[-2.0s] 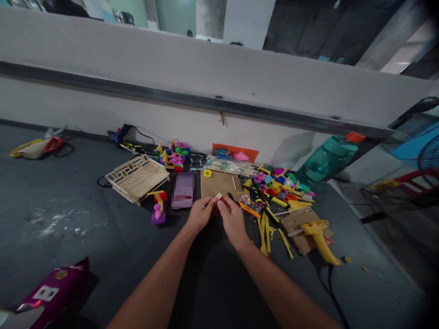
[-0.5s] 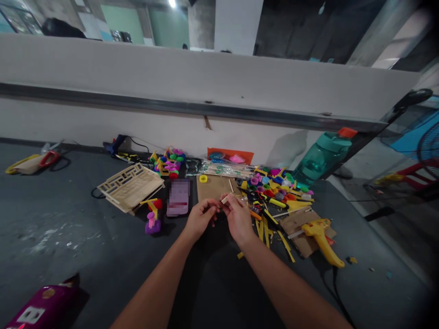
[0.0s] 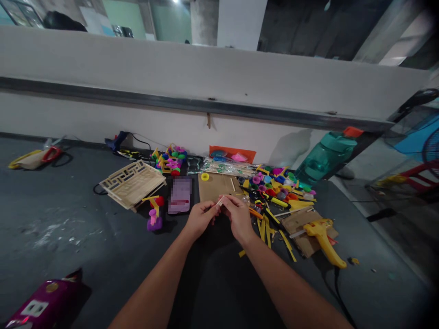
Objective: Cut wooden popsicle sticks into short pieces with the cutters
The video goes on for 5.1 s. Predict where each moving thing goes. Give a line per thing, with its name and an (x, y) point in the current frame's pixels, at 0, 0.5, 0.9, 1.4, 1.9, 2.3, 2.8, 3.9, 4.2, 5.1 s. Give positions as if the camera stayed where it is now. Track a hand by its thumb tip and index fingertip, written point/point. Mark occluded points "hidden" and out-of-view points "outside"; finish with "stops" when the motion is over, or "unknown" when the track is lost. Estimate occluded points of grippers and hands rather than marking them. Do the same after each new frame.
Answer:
small bundle of short wooden sticks: (220, 202) (222, 202) (222, 203) (221, 204) (217, 199) (219, 202) (219, 207) stops
orange-handled cutters: (250, 210) (250, 210) (250, 210) (250, 210) (232, 210) (239, 204) (234, 211) stops
left hand: (221, 206)/(218, 215) (213, 199)/(211, 212) (221, 204)/(218, 209) (221, 203)/(219, 212) (217, 201)/(217, 208) (220, 204)/(219, 209) (221, 208)/(219, 212) stops
right hand: (224, 199)/(220, 197) (227, 197)/(225, 196) (227, 198)/(224, 197) (224, 200)/(221, 199) (231, 226)/(241, 202) (241, 218)/(241, 200) (236, 224)/(234, 205) (234, 225)/(233, 213) stops

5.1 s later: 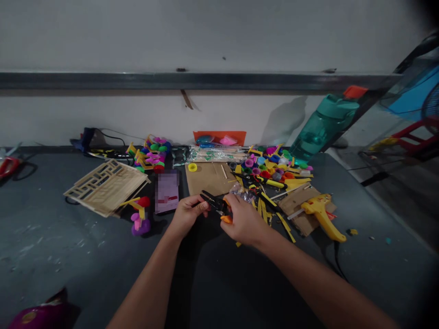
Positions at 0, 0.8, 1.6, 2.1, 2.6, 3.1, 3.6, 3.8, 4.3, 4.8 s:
small bundle of short wooden sticks: (206, 204) (207, 203) (200, 189) (205, 197) (204, 199) (202, 198) (204, 192) (203, 192) (207, 202) (179, 213)
orange-handled cutters: (221, 206) (222, 206) (218, 194) (218, 198) (217, 200) (216, 198) (222, 192) (222, 196) (216, 199) (216, 199)
left hand: (209, 204)/(208, 209) (211, 203)/(209, 208) (201, 192)/(203, 199) (207, 197)/(207, 201) (206, 198)/(206, 203) (205, 198)/(204, 204) (204, 195)/(205, 199) (204, 195)/(204, 204) (214, 204)/(210, 214) (170, 218)/(175, 229)
right hand: (227, 219)/(224, 207) (225, 218)/(222, 207) (215, 203)/(218, 195) (220, 209)/(217, 190) (220, 210)/(216, 193) (219, 209)/(217, 192) (219, 200)/(225, 188) (220, 199)/(230, 188) (213, 201)/(209, 202) (190, 178)/(178, 181)

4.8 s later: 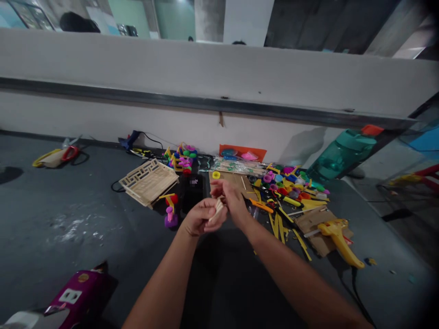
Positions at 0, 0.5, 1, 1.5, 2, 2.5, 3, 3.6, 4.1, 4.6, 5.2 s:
small bundle of short wooden sticks: (218, 208) (244, 273) (241, 258) (231, 237) (237, 240) (235, 237) (234, 235) (232, 236) (232, 204) (240, 208) (231, 197)
left hand: (214, 210)/(211, 221) (240, 278)/(233, 286) (236, 263)/(234, 270) (228, 240)/(224, 250) (234, 242)/(228, 251) (233, 239)/(229, 249) (231, 237)/(226, 247) (230, 238)/(226, 247) (234, 207)/(230, 216) (241, 210)/(240, 219) (231, 202)/(229, 211)
right hand: (227, 181)/(214, 183) (179, 193)/(202, 185) (182, 196)/(204, 185) (204, 199)/(198, 192) (212, 202)/(202, 197) (209, 205)/(199, 203) (209, 205)/(200, 203) (200, 212)/(200, 203) (243, 199)/(236, 203) (244, 202)/(241, 204) (243, 222)/(254, 201)

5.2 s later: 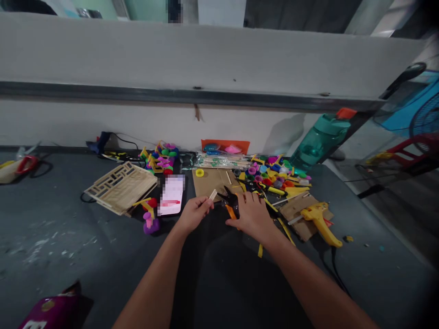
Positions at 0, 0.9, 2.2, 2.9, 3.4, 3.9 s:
small bundle of short wooden sticks: (213, 196) (215, 201) (218, 203) (224, 199) (223, 198) (215, 197)
left hand: (213, 200)/(212, 209) (213, 204)/(204, 214) (215, 204)/(207, 214) (215, 198)/(216, 199) (228, 202)/(231, 198) (217, 195)/(220, 198)
right hand: (228, 219)/(238, 196) (229, 216)/(222, 206) (234, 207)/(236, 195) (229, 200)/(227, 206) (225, 201)/(223, 207) (235, 224)/(242, 198)

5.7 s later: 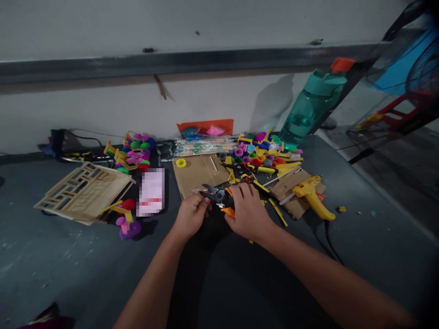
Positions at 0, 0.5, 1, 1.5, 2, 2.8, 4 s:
small bundle of short wooden sticks: (206, 201) (207, 201) (207, 209) (206, 209) (207, 209) (206, 206) (200, 212)
orange-handled cutters: (222, 198) (224, 200) (222, 204) (221, 206) (220, 206) (219, 205) (216, 209)
left hand: (209, 199)/(210, 208) (209, 200)/(209, 210) (207, 207)/(209, 209) (207, 206)/(207, 212) (207, 206)/(208, 208) (209, 204)/(206, 211) (202, 212)/(197, 215)
right hand: (228, 212)/(228, 191) (231, 214)/(225, 194) (228, 219)/(221, 197) (228, 220)/(220, 198) (226, 221)/(220, 200) (224, 218)/(222, 204) (221, 223)/(218, 203)

